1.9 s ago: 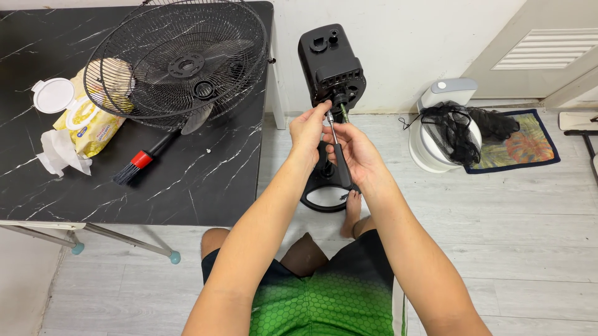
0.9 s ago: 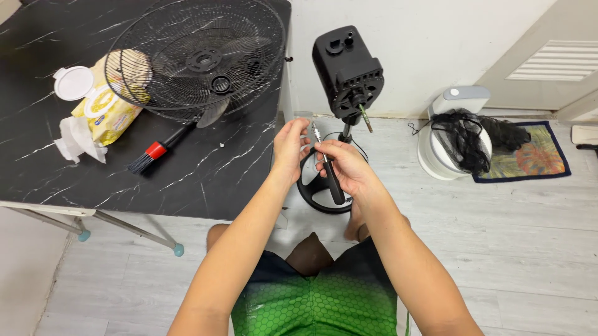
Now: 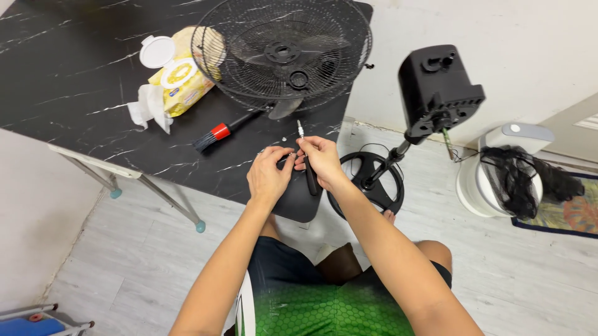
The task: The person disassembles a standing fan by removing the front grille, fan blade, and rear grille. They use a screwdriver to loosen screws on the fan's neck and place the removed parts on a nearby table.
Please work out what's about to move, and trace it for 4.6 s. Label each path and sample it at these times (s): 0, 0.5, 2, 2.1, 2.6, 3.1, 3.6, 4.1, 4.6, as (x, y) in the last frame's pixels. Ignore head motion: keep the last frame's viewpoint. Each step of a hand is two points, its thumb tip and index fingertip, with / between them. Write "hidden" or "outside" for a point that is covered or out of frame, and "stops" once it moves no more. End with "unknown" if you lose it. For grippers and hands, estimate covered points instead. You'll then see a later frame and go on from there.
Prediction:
black-handled screwdriver: (307, 161) (299, 164) (449, 173) (454, 175) (455, 171) (452, 173) (455, 173) stops
left hand: (294, 153)/(292, 148) (288, 152)/(285, 148) (459, 117)/(462, 99) (487, 95)/(494, 81) (481, 95)/(473, 96) (476, 96)/(468, 106) stops
right hand: (302, 139)/(297, 141) (293, 149)/(291, 146) (445, 175)/(445, 156) (457, 175)/(448, 163) (455, 171)/(452, 159) (452, 173)/(449, 161) (468, 175)/(451, 165) (453, 167)/(452, 159) (460, 176)/(462, 181)

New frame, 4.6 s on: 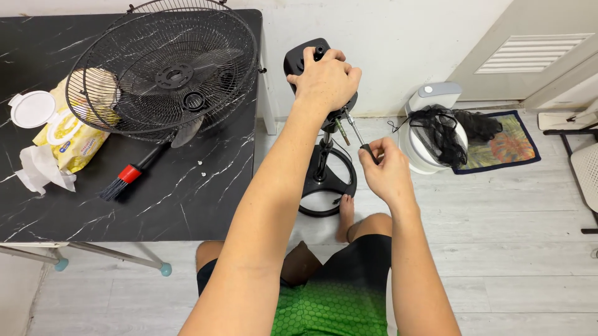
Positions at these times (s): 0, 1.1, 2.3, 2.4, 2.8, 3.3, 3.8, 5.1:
right hand: (364, 150)/(370, 153) (360, 141)/(360, 146) (353, 135)/(351, 144) (350, 135)/(355, 142) (357, 130)/(351, 138) (355, 123)/(350, 134) (357, 111)/(348, 125) (346, 114)/(349, 120)

